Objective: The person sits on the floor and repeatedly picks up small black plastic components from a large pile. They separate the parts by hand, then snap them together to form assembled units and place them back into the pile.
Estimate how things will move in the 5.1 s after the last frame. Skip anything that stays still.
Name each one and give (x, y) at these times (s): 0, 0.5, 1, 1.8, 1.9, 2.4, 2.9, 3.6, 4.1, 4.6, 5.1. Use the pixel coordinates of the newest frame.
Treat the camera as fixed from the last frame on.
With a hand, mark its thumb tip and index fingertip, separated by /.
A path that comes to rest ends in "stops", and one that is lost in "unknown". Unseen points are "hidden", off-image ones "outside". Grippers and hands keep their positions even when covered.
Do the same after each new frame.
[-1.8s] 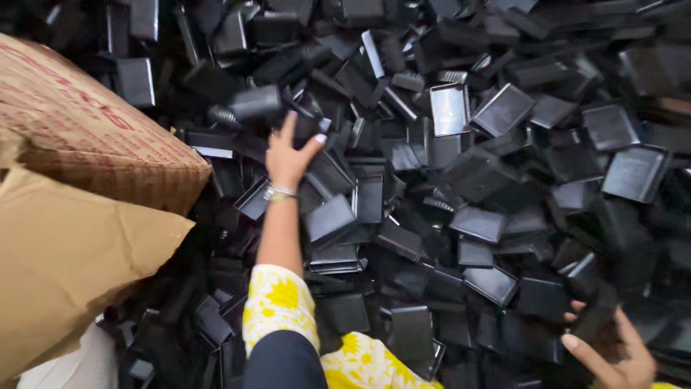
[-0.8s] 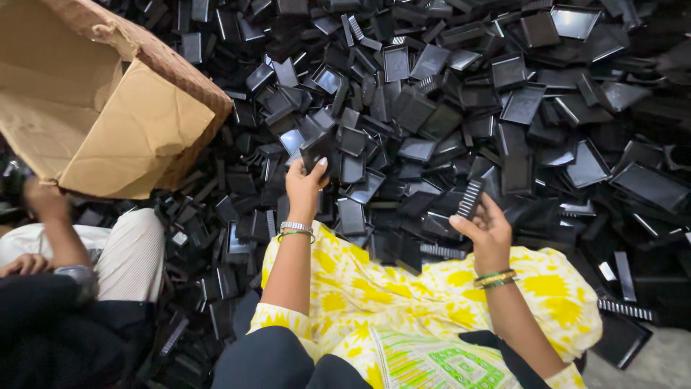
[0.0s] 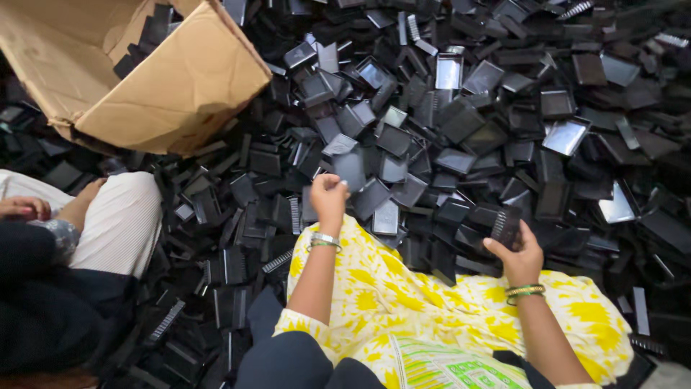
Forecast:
black ribbed plastic case half: (504, 227) (464, 247) (461, 260) (453, 263) (451, 267) (468, 290) hidden hidden hidden hidden hidden
black plastic case lid: hidden (447, 269) (440, 263) (445, 267) (443, 270) (463, 293) hidden hidden hidden hidden hidden
black ribbed plastic case half: hidden hidden hidden hidden hidden hidden hidden (484, 236) (465, 231) (464, 265) (464, 268)
black plastic case lid: hidden hidden hidden hidden hidden hidden hidden (410, 178) (439, 238) (438, 251) (457, 269)
left hand: (348, 181)/(339, 174) (440, 269)/(437, 269) (440, 263)/(433, 236) (446, 264)/(440, 241) (445, 266)/(442, 245) (448, 277)/(453, 270) (393, 240)/(398, 234) (409, 185)/(394, 185) (431, 237)/(424, 238) (436, 254)/(429, 227) (440, 268)/(441, 246)
right hand: (488, 240)/(511, 218) (453, 268)/(474, 230) (472, 272)/(470, 250) (446, 285)/(455, 255) (448, 285)/(456, 259) (484, 305)/(487, 291) outside (494, 250)/(498, 253) (455, 249)/(469, 239) (467, 274)/(468, 254) (456, 286)/(468, 262)

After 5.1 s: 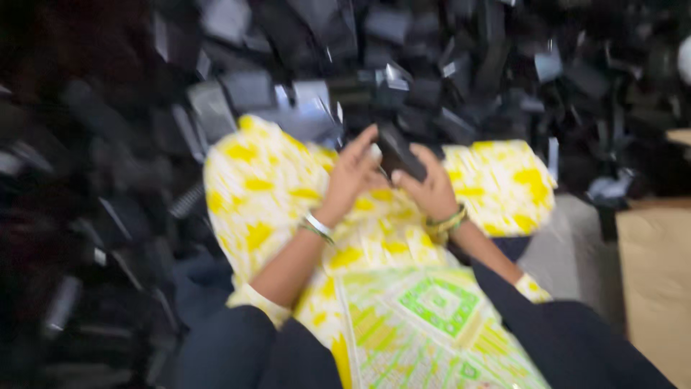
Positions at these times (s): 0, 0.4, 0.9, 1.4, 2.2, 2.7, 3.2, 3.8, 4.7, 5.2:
black ribbed plastic case half: (402, 155) (467, 146) hidden hidden hidden hidden hidden hidden hidden hidden
black plastic case lid: (395, 158) (465, 148) hidden hidden hidden hidden hidden hidden hidden hidden
black plastic case lid: (311, 97) (311, 97) (322, 111) (263, 141) (386, 166) hidden hidden hidden hidden hidden
black ribbed plastic case half: hidden hidden hidden (351, 124) (394, 163) hidden hidden hidden hidden hidden
black plastic case lid: hidden hidden hidden hidden hidden hidden hidden (359, 140) (387, 160) (440, 171)
black ribbed plastic case half: hidden hidden hidden hidden hidden hidden hidden (411, 132) (394, 158) (442, 169)
left hand: (377, 160)/(374, 134) (399, 162)/(382, 139) (324, 129)/(310, 118) (233, 134)/(242, 111) (376, 158)/(373, 133) (345, 107)/(335, 95) (254, 50)/(240, 44) (334, 132)/(353, 120) (394, 173)/(375, 128) (400, 159)/(391, 143)
right hand: (396, 177)/(406, 147) (488, 163)/(488, 159) (493, 100)/(498, 94) (373, 133)/(348, 100) (390, 186)/(392, 155) outside/(685, 127) (435, 122)/(435, 114) (436, 127)/(460, 92) (395, 191)/(401, 150) (467, 181)/(464, 173)

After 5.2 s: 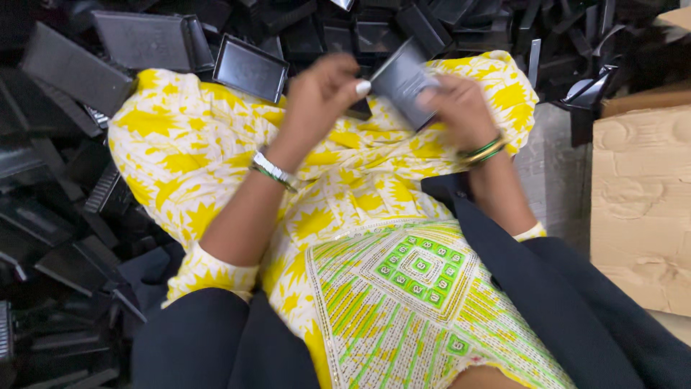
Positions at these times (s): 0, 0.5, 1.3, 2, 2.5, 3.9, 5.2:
black plastic case lid: hidden hidden (320, 88) (338, 84) (497, 17) hidden hidden
black ribbed plastic case half: hidden hidden (343, 69) (347, 77) (500, 15) hidden hidden
black plastic case lid: hidden hidden hidden hidden hidden (291, 89) (227, 44)
black ribbed plastic case half: hidden hidden hidden hidden hidden (330, 57) (280, 22)
right hand: (437, 96)/(433, 87) (547, 31)/(553, 28) (366, 73)/(354, 46) (349, 104)/(342, 60) (514, 52)/(508, 48) (341, 62)/(329, 33) (287, 72)/(296, 6)

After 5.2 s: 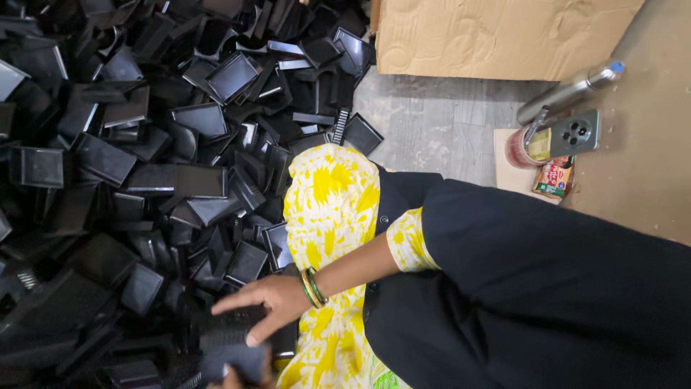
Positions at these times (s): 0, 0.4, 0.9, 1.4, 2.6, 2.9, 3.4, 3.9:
black plastic case lid: (235, 365) (269, 335) (273, 324) (272, 144) hidden hidden hidden hidden
black ribbed plastic case half: (229, 333) (255, 311) (272, 317) (270, 142) hidden hidden hidden hidden
black ribbed plastic case half: hidden hidden hidden hidden (198, 274) (225, 283) (268, 278) (253, 252)
left hand: (223, 367)/(221, 338) (265, 344)/(236, 330) (270, 329)/(241, 320) (287, 292)/(263, 290) (224, 347)/(211, 350) (234, 311)/(211, 319) (189, 373)/(178, 380) (232, 341)/(228, 339)
right hand: (261, 341)/(224, 311) (274, 318)/(244, 297) (305, 327)/(258, 307) (297, 137)/(301, 134) (244, 262)/(240, 259) (249, 260)/(238, 265) (287, 290)/(267, 283) (266, 260)/(240, 244)

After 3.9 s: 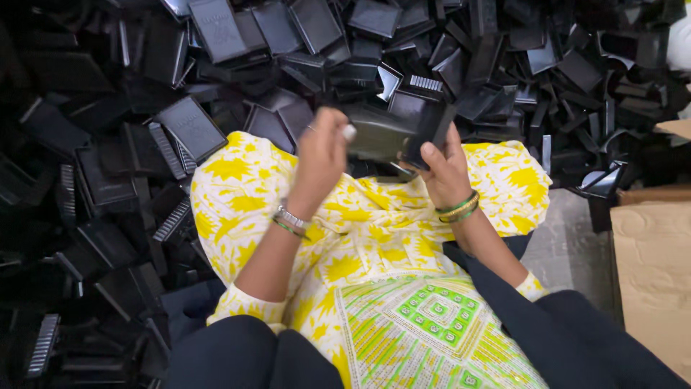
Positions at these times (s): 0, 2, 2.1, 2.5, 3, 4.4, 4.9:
black plastic case lid: hidden hidden hidden (295, 58) (251, 124) (605, 83) hidden
black ribbed plastic case half: hidden hidden hidden (345, 102) (354, 115) (608, 80) hidden
right hand: (428, 149)/(430, 119) (483, 97)/(485, 85) (376, 112)/(381, 88) (361, 115)/(372, 73) (363, 113)/(373, 84) (614, 113)/(605, 117) (394, 117)/(392, 109)

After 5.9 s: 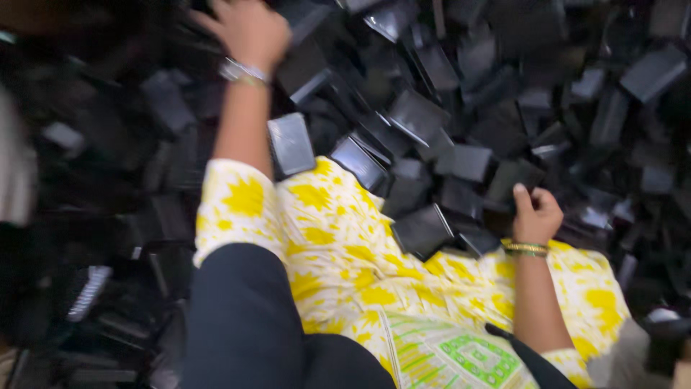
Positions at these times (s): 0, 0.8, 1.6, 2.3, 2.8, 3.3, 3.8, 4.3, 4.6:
black ribbed plastic case half: (514, 186) (496, 159) (450, 185) (418, 201) (435, 223) hidden hidden hidden hidden
black plastic case lid: hidden (453, 132) (400, 187) (403, 211) (427, 227) hidden hidden hidden hidden
black plastic case tray: hidden hidden hidden hidden hidden hidden hidden (483, 188) (475, 174)
black plastic case piece: hidden hidden hidden hidden hidden hidden hidden (415, 53) (390, 70)
left hand: (278, 14)/(258, 6) (434, 144)/(435, 136) (394, 177)/(395, 166) (398, 202)/(402, 172) (415, 205)/(422, 197) (400, 182)/(405, 174) (370, 168)/(374, 159) (417, 77)/(422, 58) (389, 85)/(391, 75)
right hand: (520, 189)/(526, 197) (498, 164)/(509, 152) (439, 207)/(448, 180) (429, 217)/(427, 193) (431, 244)/(434, 225) outside (399, 123)/(411, 93) (476, 190)/(488, 178) (447, 186)/(475, 170)

